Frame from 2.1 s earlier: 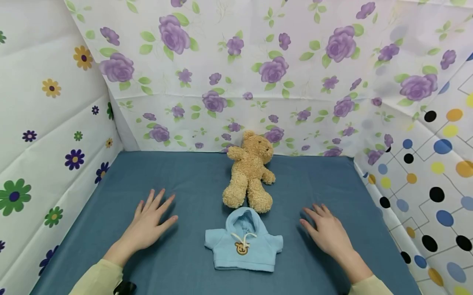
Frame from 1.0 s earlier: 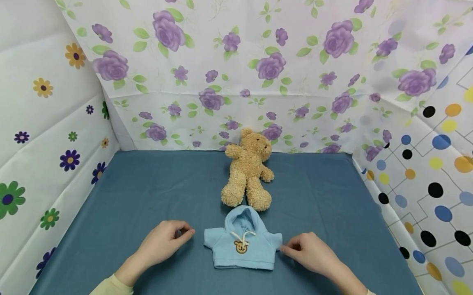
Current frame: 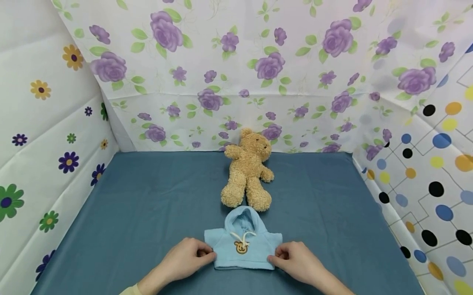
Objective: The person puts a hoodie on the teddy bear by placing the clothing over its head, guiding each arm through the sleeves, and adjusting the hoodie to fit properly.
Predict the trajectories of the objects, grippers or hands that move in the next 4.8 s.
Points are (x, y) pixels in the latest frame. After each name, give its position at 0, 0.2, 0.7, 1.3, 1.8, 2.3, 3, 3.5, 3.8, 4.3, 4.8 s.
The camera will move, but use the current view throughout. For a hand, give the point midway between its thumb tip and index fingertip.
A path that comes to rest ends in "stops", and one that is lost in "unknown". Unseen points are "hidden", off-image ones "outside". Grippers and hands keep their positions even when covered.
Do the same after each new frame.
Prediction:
tan teddy bear: (248, 168) (248, 168) (248, 168) (248, 168) (248, 168) (248, 168) (248, 168) (248, 168) (248, 168) (249, 169) (243, 180)
small light blue hoodie: (242, 243) (244, 239) (243, 240) (243, 237) (246, 218) (252, 181) (261, 146) (257, 143) (257, 145) (255, 147) (252, 153)
left hand: (215, 254) (217, 247) (215, 245) (218, 237) (220, 213) (225, 183) (237, 147) (238, 143) (237, 146) (236, 152) (231, 161)
right hand: (268, 258) (266, 256) (264, 253) (263, 239) (272, 215) (279, 189) (282, 157) (273, 157) (269, 163) (264, 166) (262, 170)

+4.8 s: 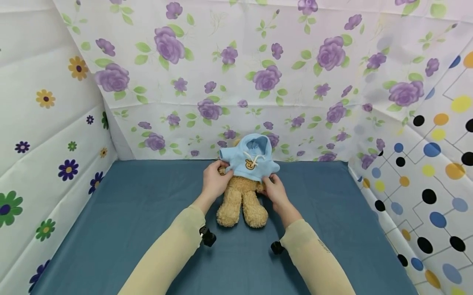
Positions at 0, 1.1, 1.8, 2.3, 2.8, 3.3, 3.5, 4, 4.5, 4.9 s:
tan teddy bear: (243, 184) (237, 220) (234, 217) (234, 216) (236, 210) (236, 211) (233, 215) stops
small light blue hoodie: (251, 161) (242, 189) (237, 188) (237, 187) (238, 182) (238, 181) (237, 185) (238, 181) (241, 175) (241, 168)
left hand: (230, 168) (218, 199) (214, 200) (213, 198) (217, 198) (218, 194) (216, 195) (216, 188) (226, 179) (226, 170)
right hand: (260, 177) (258, 201) (255, 202) (254, 203) (255, 198) (251, 197) (250, 202) (252, 193) (253, 179) (251, 169)

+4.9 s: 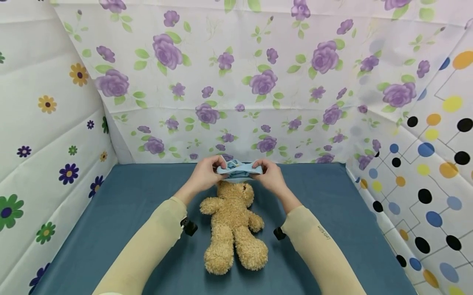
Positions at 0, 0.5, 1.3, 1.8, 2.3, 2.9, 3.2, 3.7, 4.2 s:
small light blue hoodie: (239, 170) (233, 172) (231, 174) (230, 175) (231, 177) (231, 178) (231, 179) (231, 181) (230, 185)
left hand: (224, 172) (214, 177) (214, 186) (219, 189) (220, 191) (220, 196) (219, 200) (217, 203) (213, 206)
right hand: (249, 171) (248, 179) (243, 184) (244, 191) (242, 193) (243, 197) (243, 200) (247, 202) (249, 202)

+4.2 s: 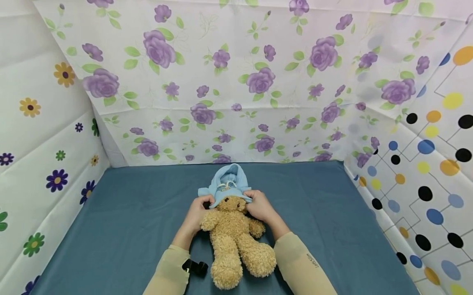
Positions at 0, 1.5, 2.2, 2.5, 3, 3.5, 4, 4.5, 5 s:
tan teddy bear: (231, 225) (228, 223) (230, 221) (230, 221) (232, 220) (227, 217) stops
left hand: (211, 208) (209, 208) (214, 204) (213, 203) (209, 201) (209, 196) (212, 195) (217, 205) (213, 200)
right hand: (247, 203) (237, 204) (244, 203) (242, 202) (241, 196) (235, 199) (233, 196) (238, 204) (239, 206)

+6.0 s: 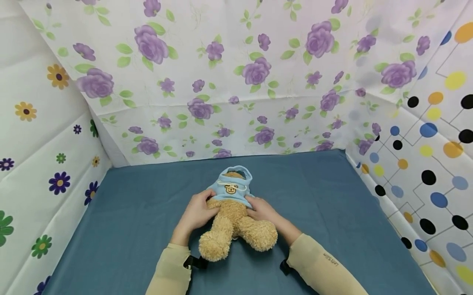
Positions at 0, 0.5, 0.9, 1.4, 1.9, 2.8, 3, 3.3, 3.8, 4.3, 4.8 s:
left hand: (216, 203) (209, 200) stops

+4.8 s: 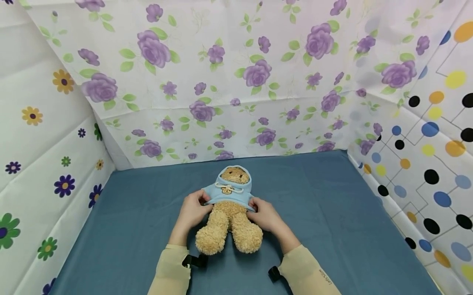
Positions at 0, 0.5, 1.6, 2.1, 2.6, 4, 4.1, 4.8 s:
tan teddy bear: (228, 209) (230, 211) (227, 213) (228, 213) (228, 213) (220, 210) (218, 207) (209, 196)
small light blue hoodie: (228, 191) (228, 193) (226, 196) (227, 196) (228, 196) (221, 192) (219, 190) (207, 179)
left hand: (209, 203) (209, 207) (208, 196) (201, 194) (208, 204) (200, 193) (199, 191) (191, 184)
right hand: (248, 210) (246, 207) (245, 208) (251, 199) (253, 190) (251, 191) stops

